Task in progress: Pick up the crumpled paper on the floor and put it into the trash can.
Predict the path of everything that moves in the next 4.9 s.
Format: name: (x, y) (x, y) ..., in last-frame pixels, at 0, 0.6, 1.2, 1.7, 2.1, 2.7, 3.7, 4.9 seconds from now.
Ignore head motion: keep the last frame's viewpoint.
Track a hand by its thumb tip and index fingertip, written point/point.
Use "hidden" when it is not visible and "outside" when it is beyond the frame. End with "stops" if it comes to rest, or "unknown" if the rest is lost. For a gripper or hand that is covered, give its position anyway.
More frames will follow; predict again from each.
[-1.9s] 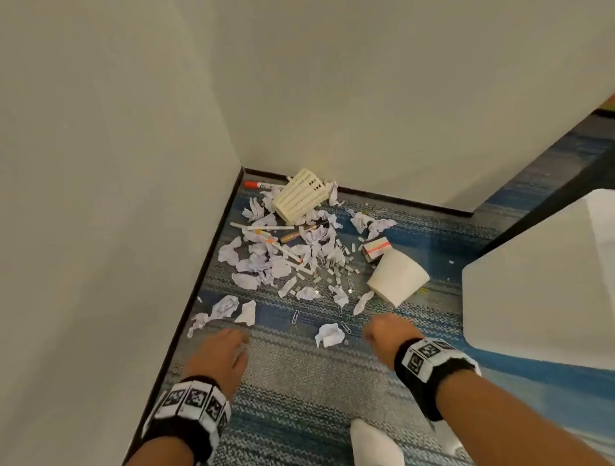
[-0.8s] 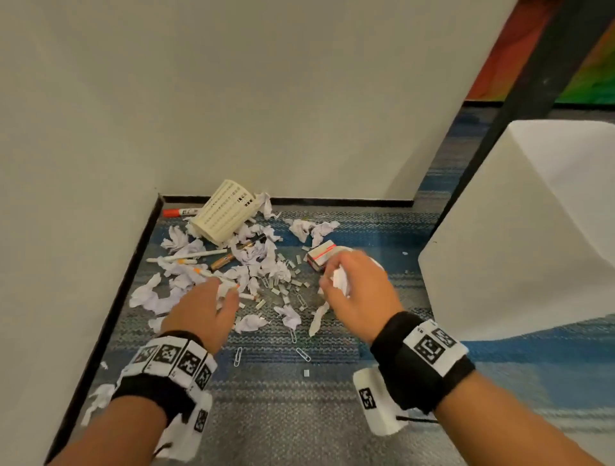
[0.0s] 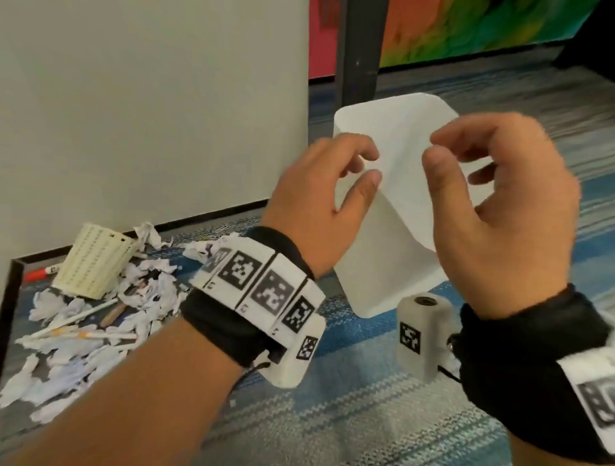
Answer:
crumpled white paper: (188, 355) (185, 353) (214, 270) (458, 169) hidden hidden hidden hidden
crumpled white paper: (58, 415) (58, 415) (163, 289) (421, 134) hidden hidden hidden hidden
crumpled white paper bunch: (62, 380) (62, 380) hidden hidden hidden (106, 368) (116, 377) hidden
crumpled white paper: (136, 329) (136, 329) (136, 329) (136, 329) (136, 329) (136, 329) (162, 319) hidden
left hand: (372, 171)/(377, 153) (134, 383)/(138, 373) (152, 289)/(167, 284) (426, 130)/(455, 84) (302, 215)/(306, 220) (84, 390)/(84, 366) (93, 355)/(94, 351) (249, 270)/(252, 266)
right hand: (438, 146)/(432, 137) (192, 360)/(186, 338) (209, 274)/(205, 272) (438, 168)/(448, 140) (361, 211)/(354, 208) (166, 353)/(146, 331) (149, 324)/(148, 312) (235, 289)/(222, 285)

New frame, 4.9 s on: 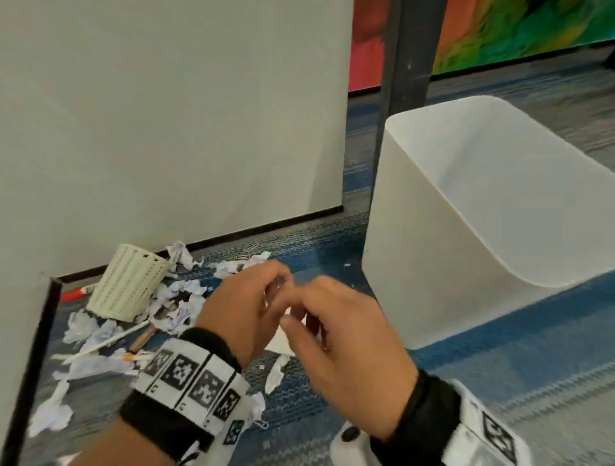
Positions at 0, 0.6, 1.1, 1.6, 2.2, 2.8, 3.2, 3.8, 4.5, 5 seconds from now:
crumpled white paper ball: hidden (114, 451) (130, 420) (375, 183) hidden hidden hidden hidden hidden hidden
crumpled white paper wad: hidden (203, 426) (196, 396) (565, 124) hidden hidden hidden hidden hidden hidden
crumpled white paper bunch: hidden hidden hidden hidden hidden outside outside outside (48, 421) (49, 432)
crumpled white paper bunch: hidden hidden hidden hidden hidden (215, 403) (204, 414) (144, 426) (196, 364) (157, 418)
crumpled white paper: (50, 411) (50, 411) (50, 411) (50, 411) (50, 411) (50, 411) (50, 411) (50, 411) (55, 397) hidden
left hand: (291, 295)/(294, 290) outside/(76, 426) (140, 416)/(130, 407) (391, 188)/(369, 167) (309, 287)/(314, 293) outside outside outside (73, 416)/(62, 405) (75, 427)/(62, 437)
right hand: (282, 319)/(267, 314) (198, 435)/(200, 410) (187, 409)/(188, 391) (558, 149)/(592, 108) (335, 320)/(320, 314) (260, 428)/(249, 411) (197, 428)/(207, 404) (136, 430)/(149, 416) (194, 371)/(198, 360) (163, 411)/(163, 400)

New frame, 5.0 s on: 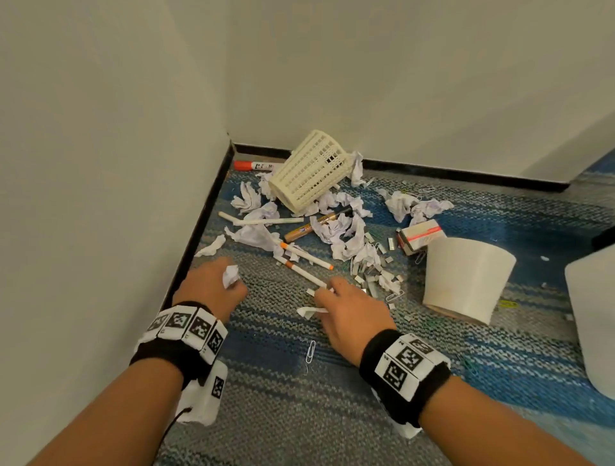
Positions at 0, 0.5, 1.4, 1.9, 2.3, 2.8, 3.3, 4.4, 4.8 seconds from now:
crumpled white paper bunch: (231, 276) outside hidden hidden hidden hidden hidden hidden hidden
crumpled white paper bunch: (309, 311) outside hidden hidden hidden hidden hidden hidden hidden
large crumpled white paper: (256, 236) (256, 236) (256, 236) (256, 236) (256, 236) (256, 236) (265, 236) (414, 163) hidden
crumpled white paper: (366, 258) (366, 258) (366, 258) (366, 258) (366, 258) (365, 253) (369, 244) (550, 198) hidden
left hand: (239, 281)/(232, 284) (564, 159)/outside outside (277, 282)/(279, 283) (236, 269)/(239, 268) (210, 263)/(223, 246) (273, 235)/(253, 230) (408, 167)/(421, 146) unknown
right hand: (317, 308)/(317, 299) outside unknown

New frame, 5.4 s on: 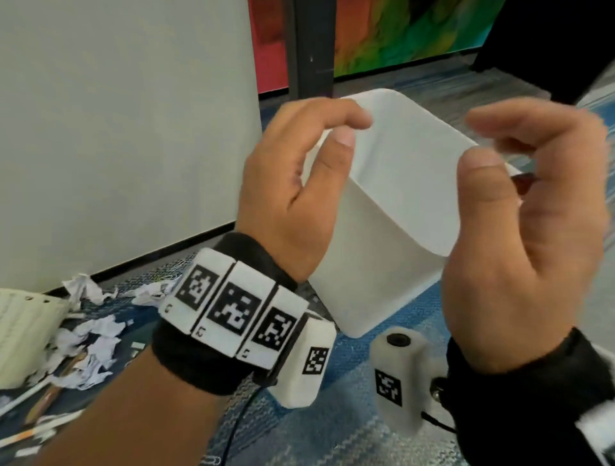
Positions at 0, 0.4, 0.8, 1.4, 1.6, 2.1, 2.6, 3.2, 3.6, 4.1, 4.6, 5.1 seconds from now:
crumpled white paper bunch: (169, 290) (169, 290) (144, 296) (156, 251) (147, 304) (106, 310) (106, 298) (372, 95) (429, 204) hidden hidden hidden
crumpled white paper bunch: (88, 365) (89, 360) (90, 356) (83, 342) (83, 356) (97, 352) (36, 349) (171, 131) hidden hidden hidden hidden
left hand: (337, 128)/(365, 118) (96, 293)/(104, 283) (79, 368)/(76, 342) (92, 343)/(80, 349) (57, 369)/(50, 359) (99, 359)/(87, 347) (51, 351)/(31, 349) (188, 157)/(166, 111) (416, 145)/(429, 72) (105, 333)/(112, 328) outside (42, 369)/outside
right hand: (473, 157)/(470, 122) (182, 255)/(168, 247) (129, 299)/(135, 282) (148, 262)/(140, 254) (141, 317)/(148, 300) (97, 319)/(101, 301) (102, 307)/(85, 293) (332, 134)/(337, 122) (463, 136)/(528, 62) (128, 291)/(114, 283) (69, 333)/(90, 323) (75, 310)/(75, 296)

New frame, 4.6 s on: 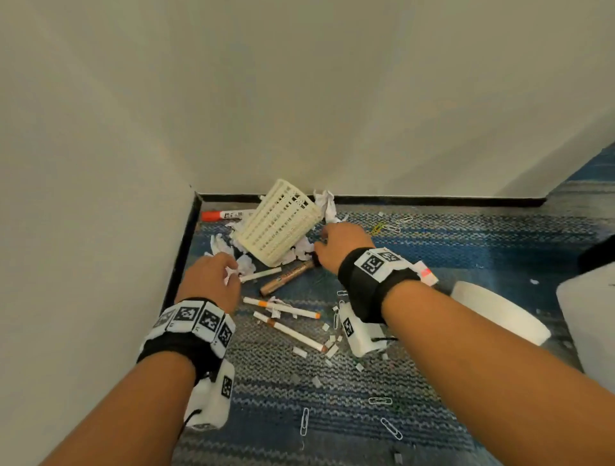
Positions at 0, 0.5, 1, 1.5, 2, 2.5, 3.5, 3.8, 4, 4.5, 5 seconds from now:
cream perforated pen holder: (278, 222) (278, 222) (303, 215) (396, 265) stops
crumpled white paper bunch: (326, 205) (328, 207) (357, 194) (246, 161) (272, 227) (290, 220) hidden hidden hidden hidden hidden
crumpled white paper bunch: (240, 266) (252, 259) (264, 251) (275, 244) (240, 283) (262, 273) hidden hidden hidden hidden hidden
left hand: (236, 273)/(237, 268) (286, 260)/(256, 245) (288, 261)/(283, 260) (266, 243)/(268, 234) (252, 287)/(236, 261) (244, 265)/(253, 244) unknown
right hand: (315, 243)/(324, 239) (322, 224)/(324, 211) (349, 196)/(353, 206) (242, 163)/(235, 149) (281, 230)/(281, 215) (303, 217)/(284, 205) unknown

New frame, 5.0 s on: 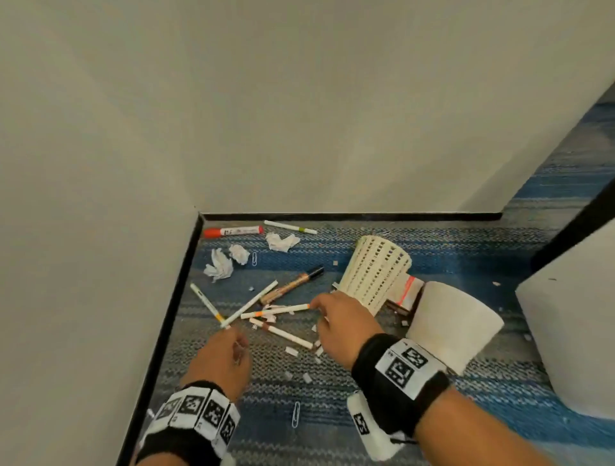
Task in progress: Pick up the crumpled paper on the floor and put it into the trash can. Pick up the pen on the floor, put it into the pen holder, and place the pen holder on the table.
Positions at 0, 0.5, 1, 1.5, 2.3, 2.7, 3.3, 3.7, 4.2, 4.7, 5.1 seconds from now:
cream perforated pen holder: (374, 274) (374, 274) (374, 274) (374, 274) (374, 274) (374, 274) (374, 274) (374, 274) (375, 280) (348, 269) (278, 415)
crumpled white paper: (218, 264) (218, 264) (227, 269) (241, 271) (259, 286) (508, 232) hidden hidden hidden hidden hidden
crumpled white paper: (282, 241) (282, 241) (282, 241) (273, 243) (323, 276) outside hidden hidden hidden hidden hidden
white pen with orange band: (276, 310) (276, 310) (255, 313) (274, 294) stops
left hand: (246, 348)/(249, 345) (234, 300)/(236, 285) (230, 273)/(220, 241) (247, 270)/(242, 248) (266, 257)/(275, 252) (531, 239)/(523, 211) outside (611, 296)/outside (308, 346)/(300, 311) (266, 417)/(245, 366) outside/(249, 398)
right hand: (318, 314)/(308, 303) (264, 306)/(275, 306) (267, 311)/(266, 309) (272, 254)/(268, 236) (295, 288)/(305, 274) outside unknown

